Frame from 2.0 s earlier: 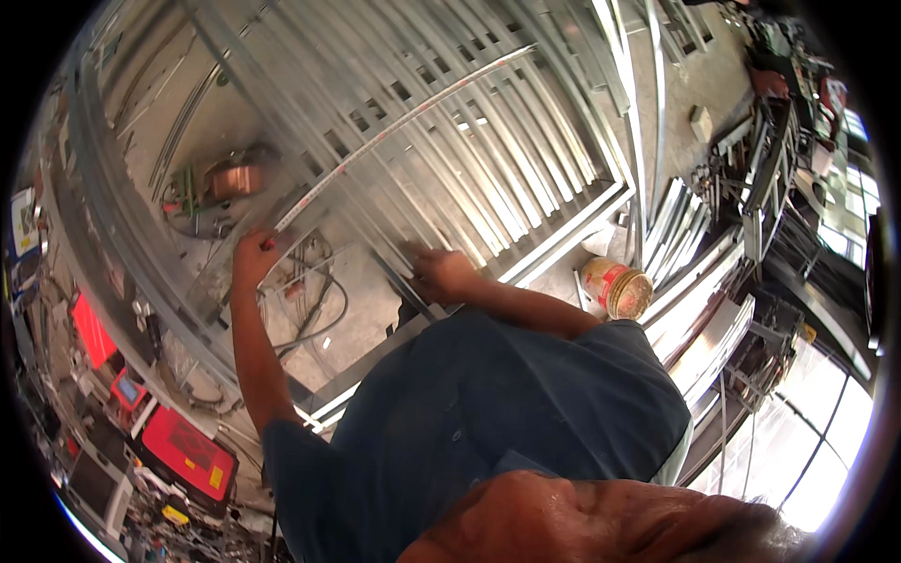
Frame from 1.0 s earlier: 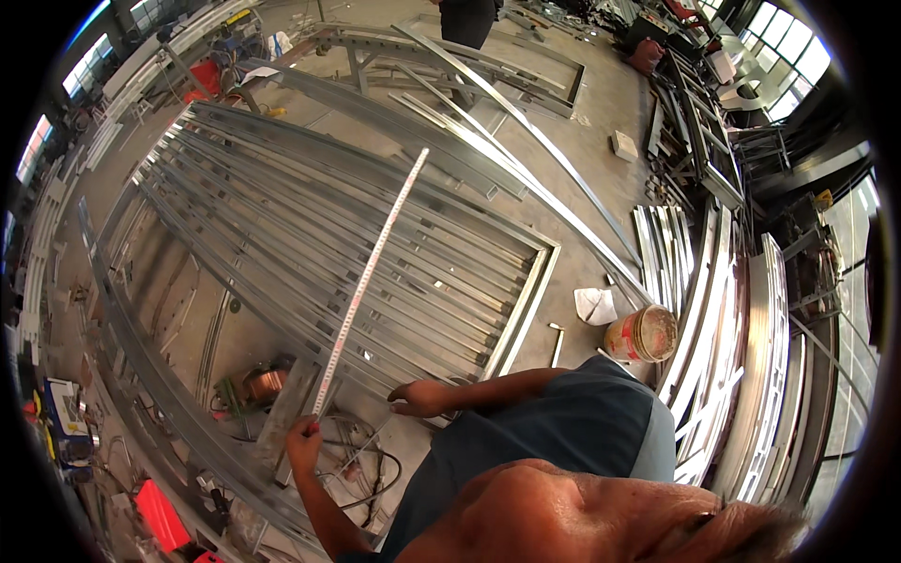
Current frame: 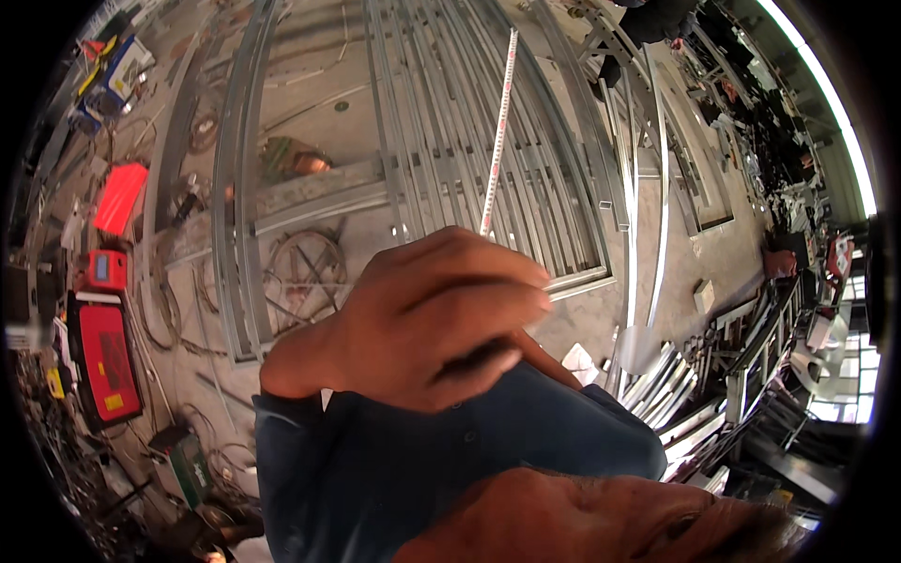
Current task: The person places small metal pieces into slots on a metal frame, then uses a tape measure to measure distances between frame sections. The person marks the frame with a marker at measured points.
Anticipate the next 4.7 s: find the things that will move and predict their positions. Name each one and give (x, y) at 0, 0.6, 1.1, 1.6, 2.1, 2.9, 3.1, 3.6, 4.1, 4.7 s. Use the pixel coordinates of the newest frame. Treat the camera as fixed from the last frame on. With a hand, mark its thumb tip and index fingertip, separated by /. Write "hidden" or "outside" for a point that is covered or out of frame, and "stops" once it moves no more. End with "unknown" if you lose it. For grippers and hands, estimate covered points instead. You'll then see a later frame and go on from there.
red tape measure: (486, 234) (482, 305) (483, 295) (526, 276) (503, 200) (464, 194) stops
left hand: (511, 337)/(530, 295) (399, 319)/(398, 293) (307, 333)/(299, 322) (311, 254)/(323, 252) (309, 223)/(314, 223) (286, 219)/(288, 224) (287, 218)/(290, 224) (285, 219)/(291, 227) (286, 219)/(292, 229) (276, 300)/(283, 306)
right hand: (475, 271)/(464, 267) (489, 271)/(476, 268) (475, 260)/(465, 267) (497, 271)/(497, 281) (474, 195)/(480, 205) (440, 181)/(454, 189) (441, 182)/(456, 191) stops

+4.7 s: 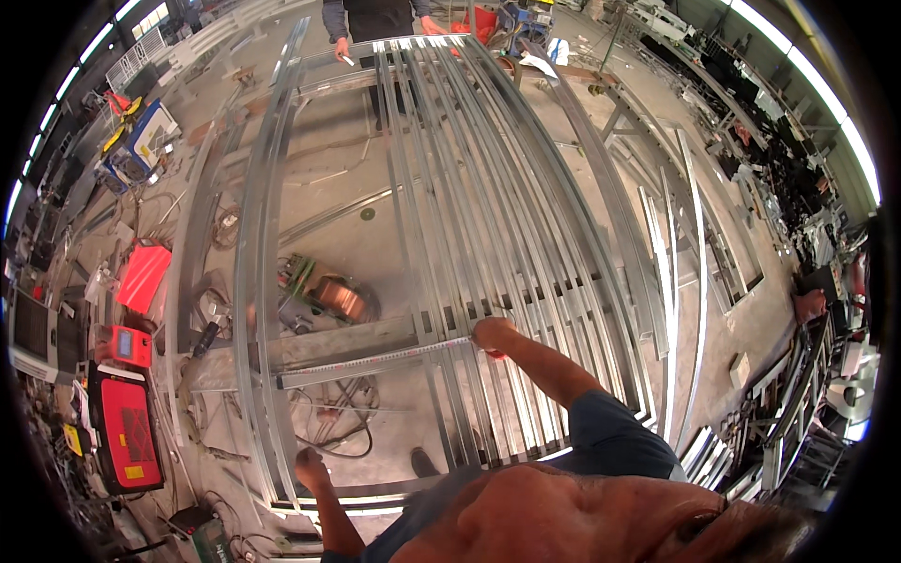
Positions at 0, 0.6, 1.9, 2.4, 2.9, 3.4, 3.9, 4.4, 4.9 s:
red tape measure: (496, 349) (509, 369) (393, 410) (390, 380) (395, 378) (398, 373) stops
left hand: (308, 451)/(315, 456) (366, 441)/(365, 435) (388, 416)/(393, 404) (387, 388)/(393, 378) (397, 385)/(404, 374) stops
right hand: (475, 342)/(486, 345) (481, 354)/(487, 362) (517, 351)/(508, 356) (519, 344)/(514, 357) (506, 377)/(504, 384) (471, 387)/(479, 362) (466, 385)/(477, 357) stops

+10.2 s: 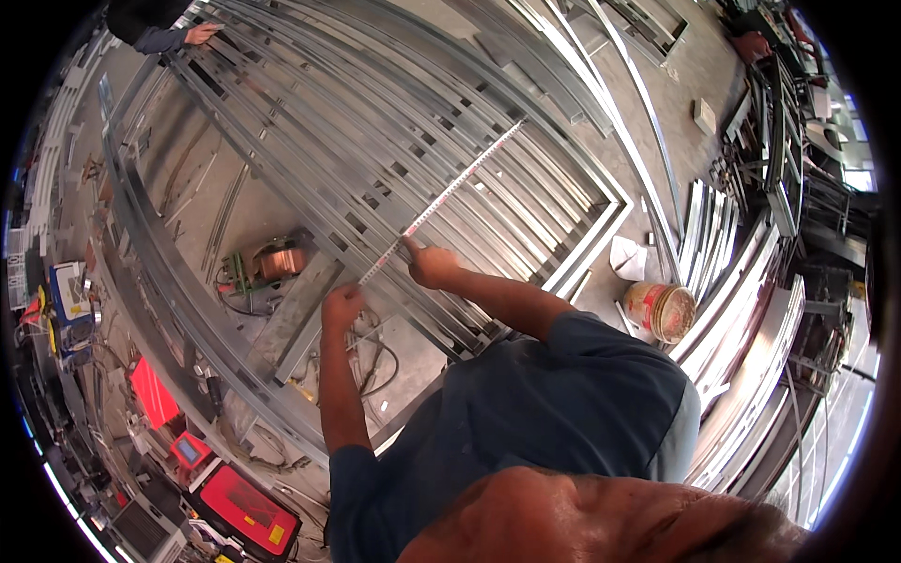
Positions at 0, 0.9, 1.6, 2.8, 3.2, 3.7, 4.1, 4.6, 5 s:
red tape measure: (353, 293) (353, 294) (355, 292) (398, 368) (431, 347) (424, 357) stops
left hand: (358, 298)/(356, 287) (358, 298)/(355, 286) (360, 296)/(358, 285) (399, 364)/(403, 359) (436, 332)/(437, 338) (441, 344)/(436, 346) (439, 346)/(437, 351) stops
right hand: (417, 267)/(408, 238) (415, 267)/(407, 236) (417, 268)/(408, 237) (456, 329)/(449, 295) (464, 328)/(473, 293) (469, 330)/(477, 312) (473, 278)/(481, 248) (479, 266)/(477, 245) (475, 274)/(473, 252)

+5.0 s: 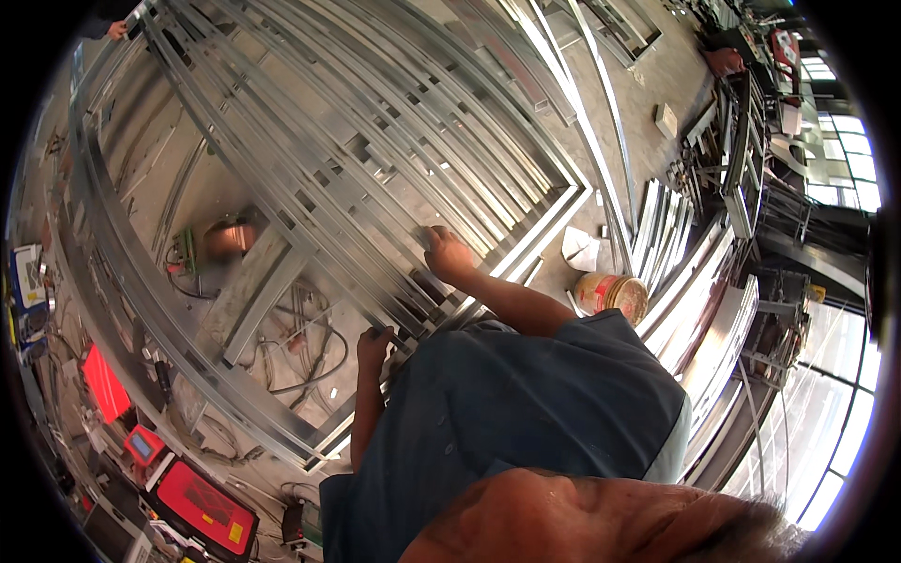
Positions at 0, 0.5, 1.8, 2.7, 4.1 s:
red tape measure: (377, 338) hidden hidden hidden (458, 257)
left hand: (390, 329)/(386, 337) (365, 349)/(364, 354) (393, 352)/(393, 357) (396, 360)/(390, 363) (379, 301)/(361, 299)
right hand: (430, 250)/(429, 227) (491, 167)/(493, 156) (450, 183)/(444, 171) (438, 130)/(430, 117) (464, 258)/(446, 255)

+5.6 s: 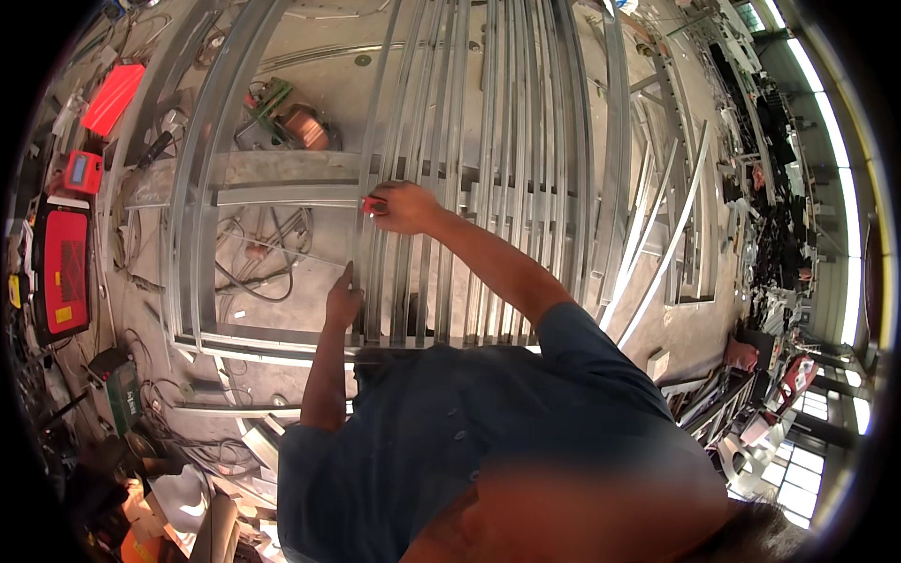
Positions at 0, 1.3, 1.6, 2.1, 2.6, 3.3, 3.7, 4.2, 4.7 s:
red tape measure: (373, 207) (348, 218) (347, 218) (410, 234) (515, 213) (526, 342) (530, 353) (514, 367) (509, 371)
long steel tube: (380, 77) (387, 72) (388, 74) (384, 82) (389, 55) (443, 54) stops
long steel tube: hidden hidden hidden hidden hidden (524, 137) (531, 141) (534, 129) (537, 111)
left hand: (359, 292)/(349, 262) (354, 293)/(345, 266) (352, 293)/(343, 264) (343, 294)/(335, 263) (336, 290)/(327, 256) (517, 271)/(511, 256) (520, 265)/(509, 256) (543, 245)/(531, 240) (530, 227)/(519, 229)
right hand: (381, 221)/(375, 205) (361, 227)/(356, 217) (359, 229)/(354, 217) (408, 250)/(405, 230) (512, 213)/(519, 207) (547, 332)/(523, 326) (545, 340)/(528, 340) (520, 354)/(514, 348) (513, 356)/(506, 362)

